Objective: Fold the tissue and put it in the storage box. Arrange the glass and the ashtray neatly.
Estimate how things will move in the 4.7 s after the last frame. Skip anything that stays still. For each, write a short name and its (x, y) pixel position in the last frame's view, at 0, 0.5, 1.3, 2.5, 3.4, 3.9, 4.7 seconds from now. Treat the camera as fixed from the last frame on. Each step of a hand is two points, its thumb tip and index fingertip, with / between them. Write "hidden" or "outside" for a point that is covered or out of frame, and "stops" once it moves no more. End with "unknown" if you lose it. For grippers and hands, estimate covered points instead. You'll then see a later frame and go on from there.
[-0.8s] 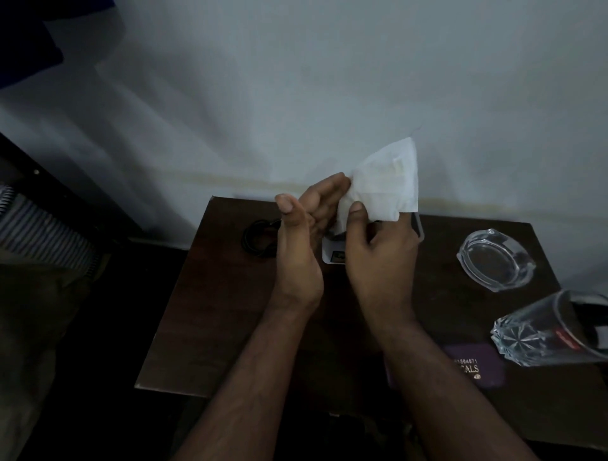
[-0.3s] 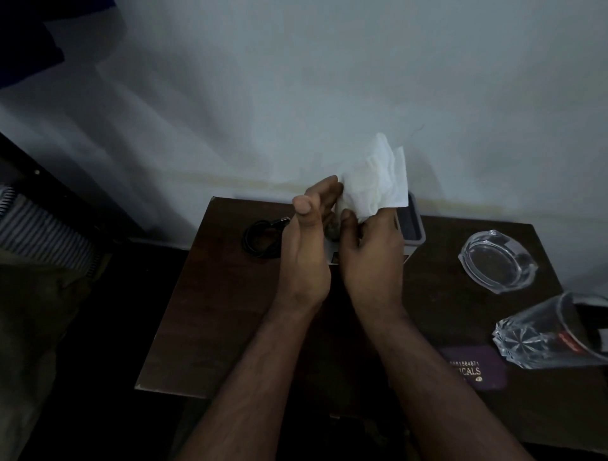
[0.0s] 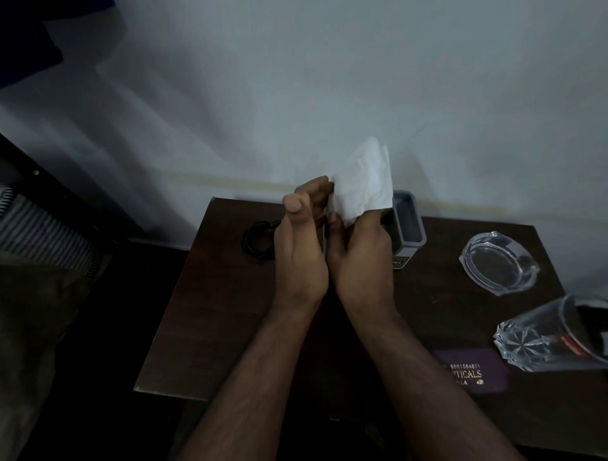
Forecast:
white tissue: (362, 183) (356, 201) (343, 191) (343, 206) stops
clear drinking glass: (555, 335) (555, 335) (555, 335) (555, 335) (565, 333) (570, 255) (531, 243)
left hand: (294, 197)/(332, 178) (293, 195)/(341, 186) (290, 198)/(342, 187) (321, 299)/(368, 286) (546, 326)/(550, 306) (483, 266)/(548, 248) (480, 238)/(524, 234)
right hand: (337, 216)/(342, 213) (340, 209)/(358, 183) (338, 208)/(346, 190) (386, 303)/(419, 258) (533, 346)/outside (540, 269)/outside (505, 251)/(565, 227)

